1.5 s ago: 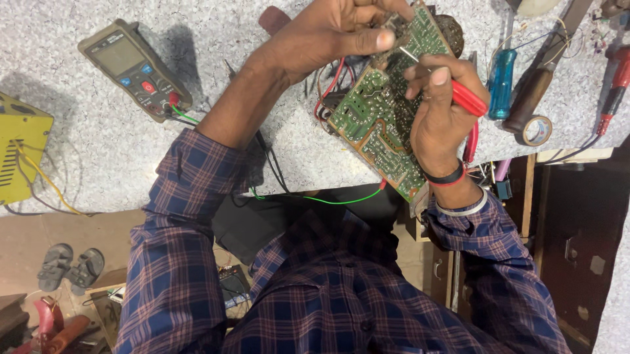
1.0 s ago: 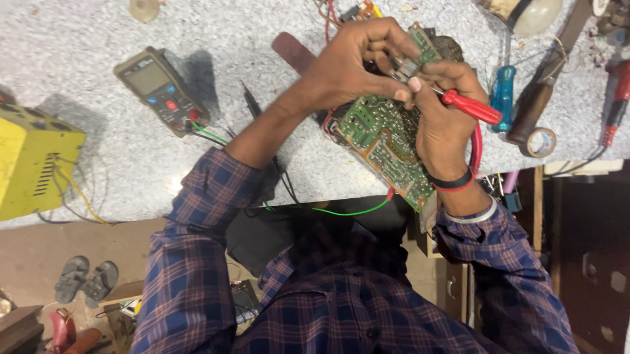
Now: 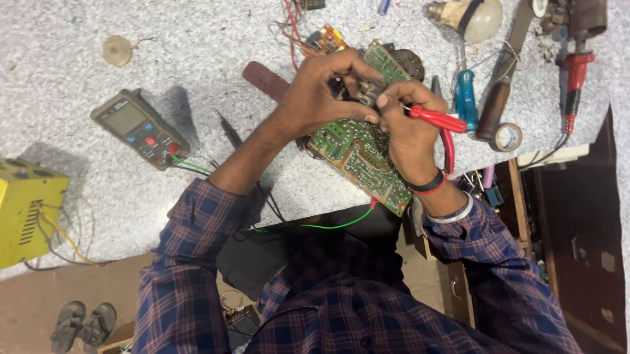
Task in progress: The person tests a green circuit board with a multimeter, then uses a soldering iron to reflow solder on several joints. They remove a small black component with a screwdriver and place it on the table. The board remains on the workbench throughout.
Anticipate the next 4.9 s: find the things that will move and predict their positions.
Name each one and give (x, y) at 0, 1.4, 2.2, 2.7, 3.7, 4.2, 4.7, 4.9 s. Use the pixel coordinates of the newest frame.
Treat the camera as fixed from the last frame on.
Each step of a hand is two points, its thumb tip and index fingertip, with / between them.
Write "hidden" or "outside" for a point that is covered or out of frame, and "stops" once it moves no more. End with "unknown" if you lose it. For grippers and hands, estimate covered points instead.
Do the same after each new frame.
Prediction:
red-handled screwdriver: (429, 116) (422, 111) (425, 117) (428, 112) (404, 120) (389, 131) (406, 122) (412, 124)
small black component: (367, 91) (360, 72) hidden hidden (338, 95) (347, 101) (364, 88) (366, 88)
left hand: (376, 120)/(378, 80) (367, 88)/(374, 55) (372, 98)/(373, 92) (350, 51)/(352, 59) (333, 97)/(350, 44) (356, 106)/(351, 20) (360, 115)/(373, 68) (355, 114)/(375, 71)
right hand: (383, 96)/(385, 99) (390, 94)/(388, 91) (392, 100)/(390, 95) (406, 87)/(401, 76) (362, 108)/(372, 83) (347, 130)/(366, 102) (364, 110)/(388, 97) (367, 111)/(393, 97)

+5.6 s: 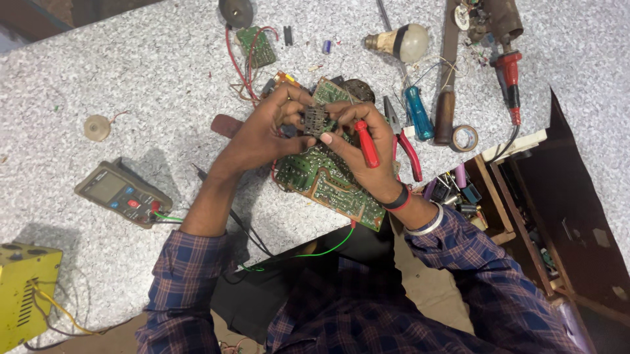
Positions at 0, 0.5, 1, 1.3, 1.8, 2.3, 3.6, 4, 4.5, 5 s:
red-handled screwdriver: (365, 140) (371, 137) (367, 141) (365, 142) (365, 141) (366, 138) (374, 121) (375, 120) (377, 122) (380, 122)
small black component: (316, 121) (323, 122) (318, 126) (319, 125) (317, 119) (316, 122) (328, 110) (331, 110) stops
left hand: (313, 145)/(314, 106) (320, 139)/(323, 109) (308, 114)/(311, 115) (309, 114)/(311, 125) (323, 134)/(320, 119) (314, 120)/(322, 107) (325, 123)/(321, 103) (324, 120)/(324, 102) (323, 118)/(324, 101) (326, 122)/(324, 105)
right hand: (325, 137)/(343, 123) (331, 135)/(347, 120) (328, 137)/(342, 123) (326, 140)/(339, 127) (326, 137)/(336, 126) (328, 134)/(339, 117) (342, 115)/(352, 107) (346, 112)/(350, 103) stops

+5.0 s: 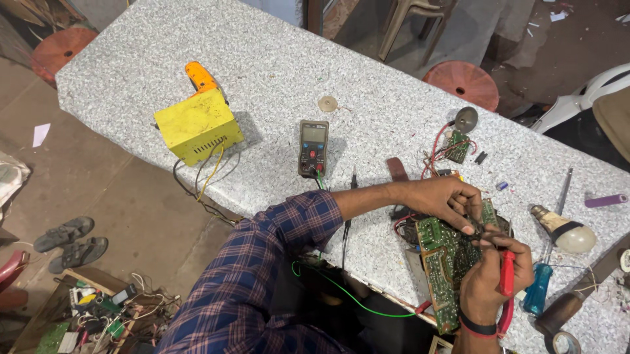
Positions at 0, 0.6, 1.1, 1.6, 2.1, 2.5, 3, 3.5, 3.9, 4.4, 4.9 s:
right hand: (489, 242)/(494, 241) (486, 243)/(489, 242) (487, 241)/(489, 242) (487, 243)/(491, 245) (487, 234)/(495, 234) (480, 240)/(489, 239) (478, 241)/(483, 242) (476, 241)/(482, 242) stops

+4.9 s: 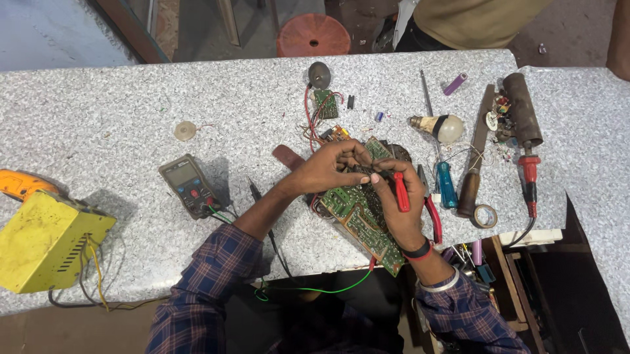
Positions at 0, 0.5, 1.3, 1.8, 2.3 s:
red-handled screwdriver: (402, 189) (402, 190) (401, 190) (401, 188) (399, 176)
small black component: (367, 170) (367, 171) (368, 172) (369, 170) (367, 157)
left hand: (364, 183)/(368, 163) (366, 184)/(368, 165) (367, 180)/(365, 170) (366, 168)/(368, 167) (373, 151)/(378, 149)
right hand: (374, 177)/(380, 167) (374, 176)/(380, 167) (374, 178)/(379, 168) (375, 176)/(381, 167) (372, 163)/(379, 156)

